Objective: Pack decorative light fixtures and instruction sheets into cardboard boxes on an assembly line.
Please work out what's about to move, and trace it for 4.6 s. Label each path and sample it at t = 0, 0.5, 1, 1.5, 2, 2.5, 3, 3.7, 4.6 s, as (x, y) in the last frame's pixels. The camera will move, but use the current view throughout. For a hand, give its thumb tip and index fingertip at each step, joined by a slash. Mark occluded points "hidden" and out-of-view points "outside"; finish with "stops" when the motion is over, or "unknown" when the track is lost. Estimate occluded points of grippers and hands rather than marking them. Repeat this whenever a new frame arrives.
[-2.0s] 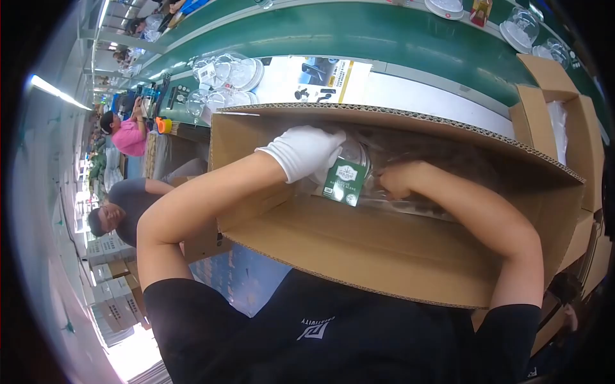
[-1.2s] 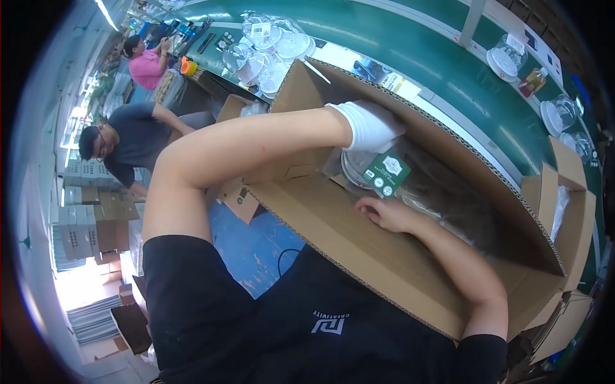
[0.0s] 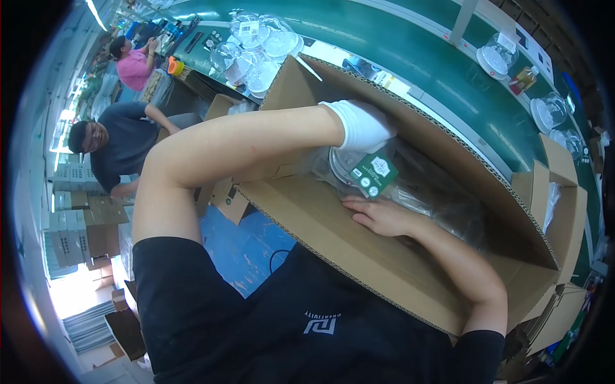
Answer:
clear dome light with green tag: (355, 161) (358, 159) (367, 154) (362, 158) (358, 158) (357, 158) (355, 163) (364, 158) (361, 158)
clear plastic liner: (418, 194) (419, 190) (419, 185) (422, 197) (412, 198) (409, 198) (404, 196) (405, 198) (409, 202)
left hand: (376, 137)/(377, 132) (382, 138)/(384, 133) (392, 139)/(390, 135) (388, 135)/(387, 131) (382, 137)/(384, 135) (376, 137)/(378, 132) (370, 146)/(371, 143) (358, 159)/(361, 152) (356, 163)/(359, 143)
right hand: (354, 218)/(347, 205) (367, 208)/(361, 199) (312, 163)/(321, 143) (367, 206)/(353, 200) (419, 231)/(411, 197) (425, 240)/(422, 205) (414, 231)/(412, 203) (407, 223)/(408, 194) (405, 210)/(401, 176)

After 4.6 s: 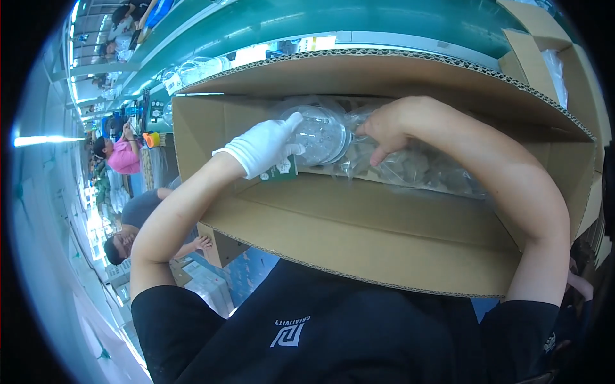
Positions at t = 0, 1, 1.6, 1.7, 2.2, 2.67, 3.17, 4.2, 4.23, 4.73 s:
clear dome light with green tag: hidden hidden (194, 112) (195, 111) (198, 113) (182, 120) hidden (357, 110) (353, 107) (320, 153)
left hand: (300, 149)/(294, 128) (198, 121)/(218, 95) (192, 111)/(186, 103) (197, 108)/(186, 101) (194, 101)/(189, 105) (189, 106)/(184, 106) (42, 128)/(52, 129) outside outside (115, 81)/outside
right hand: (376, 168)/(362, 132) (416, 170)/(391, 120) (443, 147)/(418, 91) (439, 150)/(416, 94) (432, 152)/(414, 100) (427, 155)/(409, 103) (361, 152)/(313, 72) (537, 213)/(420, 160) (535, 210)/(417, 159) (432, 273)/(382, 202)

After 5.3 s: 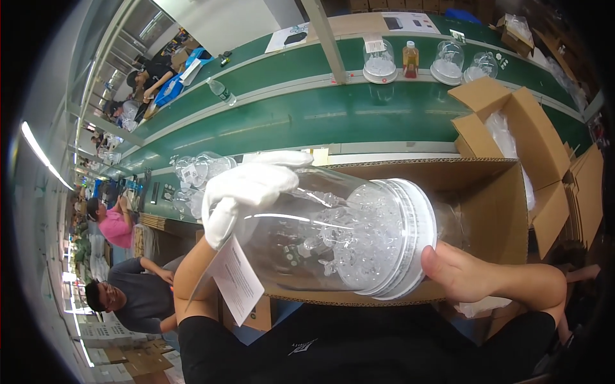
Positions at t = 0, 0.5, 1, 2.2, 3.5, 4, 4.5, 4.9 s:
clear dome light with green tag: (332, 233) (336, 257) (350, 232) (348, 217) (394, 216) (381, 218) (376, 235) (375, 233)
left hand: (220, 255)/(279, 208) (246, 229)/(367, 260) (306, 175)/(365, 183) (256, 210)/(300, 164) (340, 207)/(354, 173) (352, 201)/(342, 199) (365, 237)/(360, 230) (366, 242)/(361, 232)
right hand: (418, 250)/(384, 238) (417, 206)/(381, 227) (438, 190)/(400, 205) (434, 190)/(401, 211) (464, 196)/(433, 220) (441, 210)/(454, 234) (423, 222)/(413, 218) (431, 212)/(427, 210)

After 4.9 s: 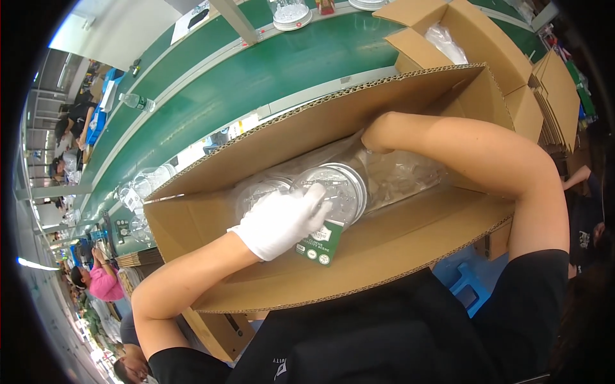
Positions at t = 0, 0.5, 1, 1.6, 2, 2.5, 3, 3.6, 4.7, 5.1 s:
clear dome light with green tag: (330, 194) (331, 175) (326, 178) (333, 180) (329, 183) (337, 186) (336, 184) stops
left hand: (323, 209)/(313, 199) (325, 164)/(314, 159) (322, 162)/(309, 161) (327, 154)/(315, 158) (326, 167)/(316, 165) (343, 184)/(332, 173) (332, 182)/(321, 173) (333, 194)/(336, 186) (113, 181)/(112, 176) (147, 179)/(135, 181)
right hand: (391, 147)/(385, 146) (398, 203)/(391, 202) (423, 202)/(420, 199) (365, 229)/(360, 218) (387, 226)/(378, 217) (383, 228)/(365, 220) (382, 231)/(369, 222) (465, 149)/(432, 145) (489, 122)/(471, 106) (513, 117)/(490, 94)

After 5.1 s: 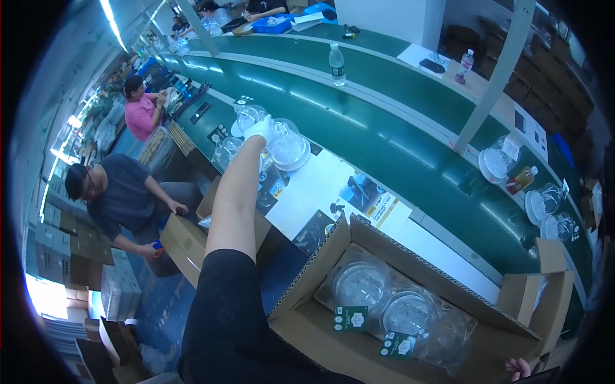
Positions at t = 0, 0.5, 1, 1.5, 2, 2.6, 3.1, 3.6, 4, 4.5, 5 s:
clear dome light with green tag: (287, 146) (284, 148) (368, 124) (533, 259) (540, 311) (565, 304) hidden (569, 321) (557, 324) (550, 283) (542, 319)
left hand: (282, 132)/(269, 116) (275, 128)/(269, 125) (355, 51)/(329, 50) (582, 173)/(553, 154) (593, 212)/(579, 205) unknown
right hand: (515, 377)/(521, 355) (517, 375)/(523, 357) (519, 337)/(531, 299) (566, 267)/(575, 237) unknown

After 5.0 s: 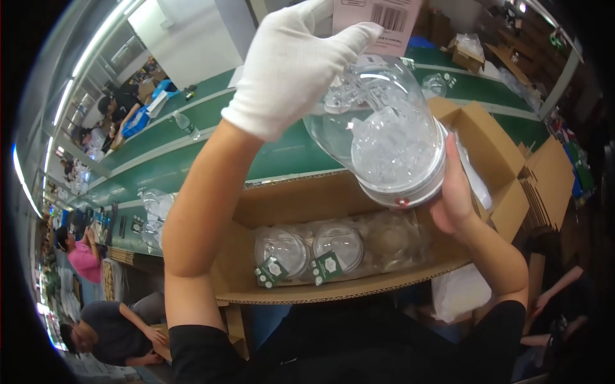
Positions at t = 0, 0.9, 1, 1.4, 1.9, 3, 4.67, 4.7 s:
clear dome light with green tag: (380, 134) (390, 189) (399, 195) (394, 237) (386, 242) (390, 260) (403, 240) (401, 240)
clear plastic liner: (382, 242) (382, 242) (382, 241) (378, 238) (375, 235) (368, 250) (377, 263) (377, 263)
left hand: (360, 27)/(369, 12) (377, 137)/(365, 140) (391, 164)/(379, 164) (401, 238)/(391, 234) (400, 267)/(399, 262) (403, 288)/(406, 280) (403, 222)/(397, 219) (403, 222)/(397, 219)
right hand: (453, 131)/(411, 127) (483, 172)/(447, 168) (484, 177)/(455, 175) (436, 209)/(434, 206) (411, 230)/(401, 228) (355, 235)/(355, 230) (441, 217)/(448, 219) (445, 225)/(450, 226)

